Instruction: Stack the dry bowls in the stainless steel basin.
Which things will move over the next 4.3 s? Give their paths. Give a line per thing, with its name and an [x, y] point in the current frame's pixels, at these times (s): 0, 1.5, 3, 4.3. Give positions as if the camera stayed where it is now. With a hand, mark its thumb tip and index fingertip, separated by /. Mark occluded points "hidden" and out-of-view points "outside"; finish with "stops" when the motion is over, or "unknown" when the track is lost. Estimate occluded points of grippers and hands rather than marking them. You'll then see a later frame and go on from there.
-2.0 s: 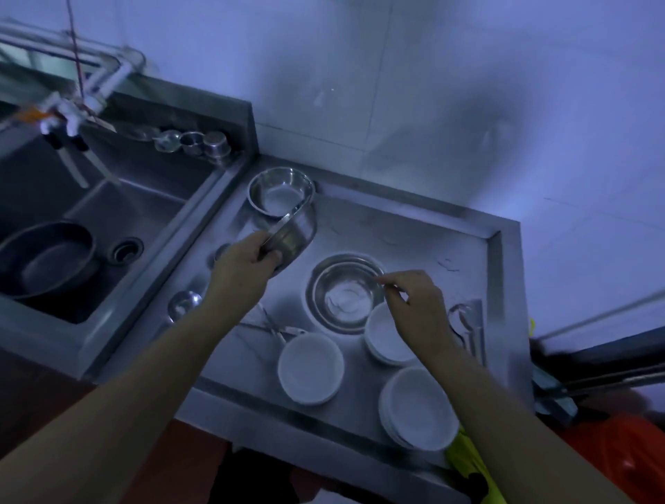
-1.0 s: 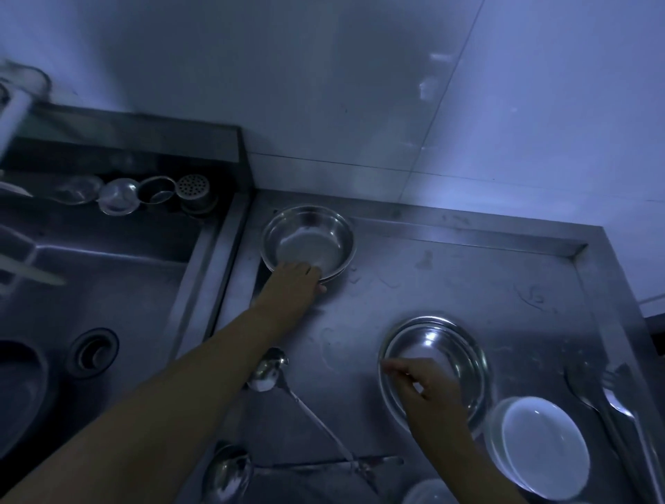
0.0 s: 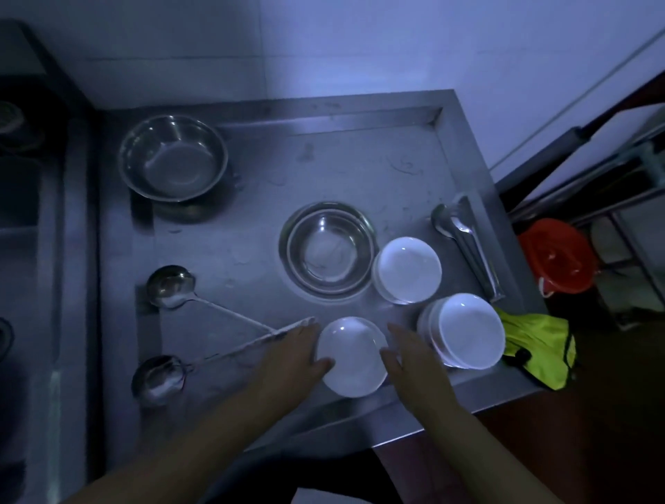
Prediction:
stack of white bowls: [352, 356] [166, 146] [175, 165] [175, 165]
stack of white bowls: [407, 270] hidden [408, 269] [143, 115]
left hand: [332, 354]/[321, 316] [122, 149]/[118, 157] [371, 279]/[364, 280] [107, 126]/[112, 134]
right hand: [385, 350]/[385, 330] [194, 132]/[204, 142] [434, 250]/[439, 253] [182, 110]/[196, 121]

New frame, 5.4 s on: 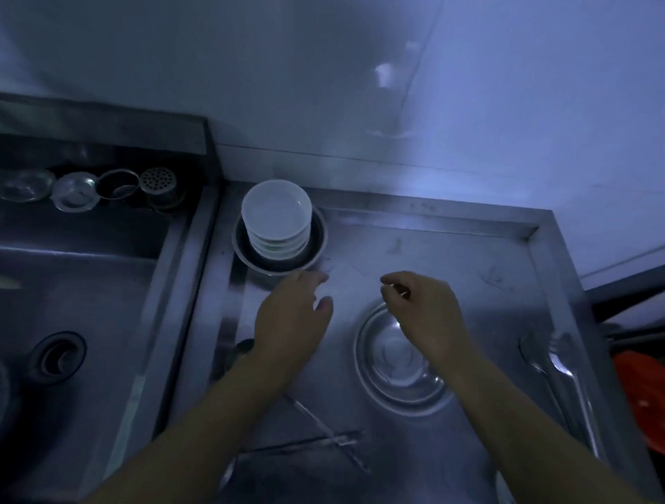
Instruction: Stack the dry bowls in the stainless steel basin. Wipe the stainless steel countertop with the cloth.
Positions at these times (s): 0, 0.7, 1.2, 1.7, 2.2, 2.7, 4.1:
stack of white bowls: [503, 488] [488, 457] [481, 443] [375, 307] [288, 184] [284, 192] [262, 175]
left hand: [325, 293]/[324, 270] outside/[522, 481] outside/[526, 486] [380, 347]/[372, 323] [246, 179]/[251, 187] [243, 178]/[251, 188] [577, 489]/[571, 454]
right hand: [386, 286]/[380, 278] outside outside [436, 334]/[439, 352] [317, 181]/[322, 194] [310, 189]/[317, 199] outside

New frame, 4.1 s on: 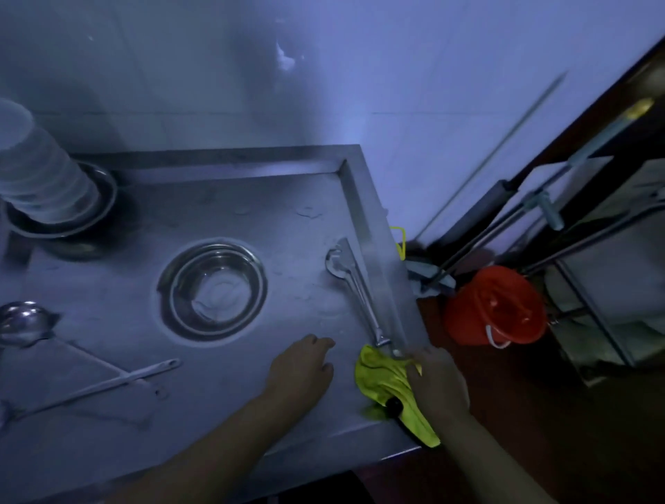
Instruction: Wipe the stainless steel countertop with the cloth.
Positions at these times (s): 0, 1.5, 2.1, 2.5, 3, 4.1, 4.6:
yellow cloth with black trim: [395, 393] [280, 338] [273, 379] [284, 299] [290, 345] [155, 237] [155, 198]
left hand: [328, 354]/[333, 330] [236, 375]/[241, 367] [171, 422]/[184, 397] [184, 395]/[192, 370] [181, 362]/[192, 336] [120, 288]/[110, 281] [172, 291]/[146, 261]
right hand: [407, 366]/[399, 354] [324, 358]/[320, 347] [234, 413]/[220, 376] [245, 309]/[246, 279] [243, 374]/[254, 329] [118, 258]/[112, 238] [117, 210]/[112, 188]

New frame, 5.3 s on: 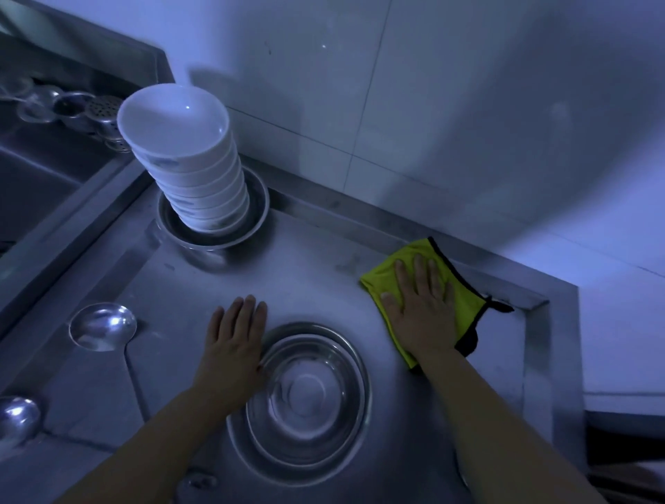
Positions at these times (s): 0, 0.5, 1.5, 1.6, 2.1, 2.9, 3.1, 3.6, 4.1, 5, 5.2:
yellow cloth with black trim: [428, 301] [359, 301] [502, 327] [492, 335] [408, 384] outside outside outside outside [490, 329] [498, 355]
metal tongs: outside outside outside outside outside outside outside outside [446, 424] [401, 380] [408, 412]
left hand: [253, 400]/[248, 326] [254, 399]/[250, 326] [401, 363]/[386, 313] [383, 361]/[363, 326] [296, 453]/[281, 397] outside outside outside [431, 459]/[445, 460] [387, 412]/[404, 417] [396, 443]/[420, 454]
right hand: [386, 292]/[402, 262] [316, 289]/[335, 258] [455, 321]/[467, 286] [442, 322]/[460, 288] [359, 384]/[380, 335] outside outside outside outside [454, 338]/[459, 298] [462, 360]/[474, 320]

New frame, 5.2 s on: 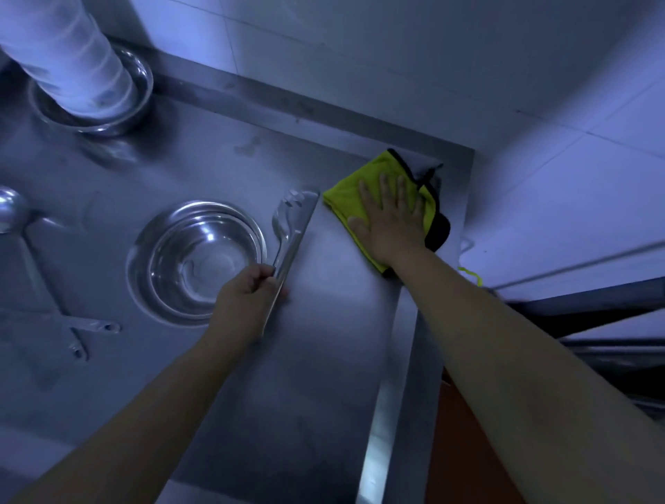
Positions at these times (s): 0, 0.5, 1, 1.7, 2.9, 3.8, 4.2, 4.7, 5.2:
yellow cloth with black trim: [384, 210] [364, 418] [407, 326] [427, 229] [103, 438] [97, 311] [114, 208] [28, 184] outside
metal tongs: [286, 255] [283, 280] stops
pair of steel ladles: [40, 286] [40, 286] [40, 286] [40, 286] [40, 286] outside outside outside outside
left hand: [269, 276]/[283, 277] [265, 323]/[274, 316] [319, 348]/[340, 312] [351, 321]/[364, 279] outside outside outside outside outside
right hand: [351, 217]/[364, 182] [321, 452]/[340, 393] [368, 342]/[383, 298] [394, 240]/[407, 206] [56, 448]/[92, 384] [52, 310]/[86, 270] [80, 198]/[115, 167] outside/[27, 136] outside

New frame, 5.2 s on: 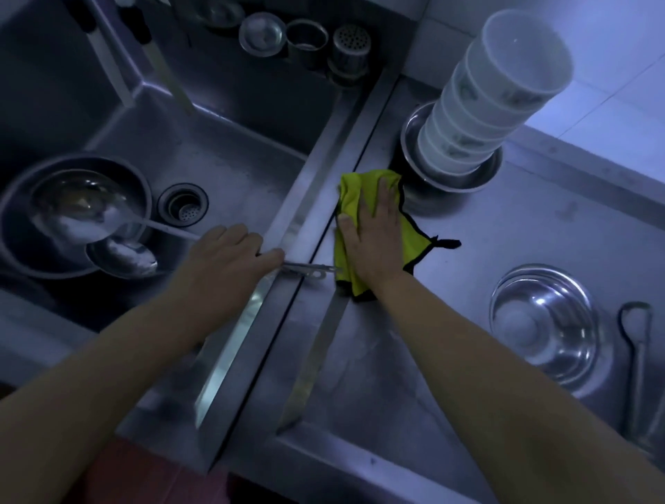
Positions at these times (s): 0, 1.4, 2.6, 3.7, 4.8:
yellow cloth with black trim: [379, 233] [390, 413] outside [291, 408] [244, 391]
pair of steel ladles: [156, 239] [164, 286] [394, 324] [420, 339] [420, 339]
left hand: [238, 268]/[260, 261] [246, 324]/[274, 309] [448, 404]/[440, 407] [181, 353]/[184, 316] [87, 333]/[103, 296]
right hand: [344, 214]/[363, 183] [358, 438]/[345, 383] [533, 494]/[551, 440] [288, 406]/[265, 363] [197, 394]/[211, 342]

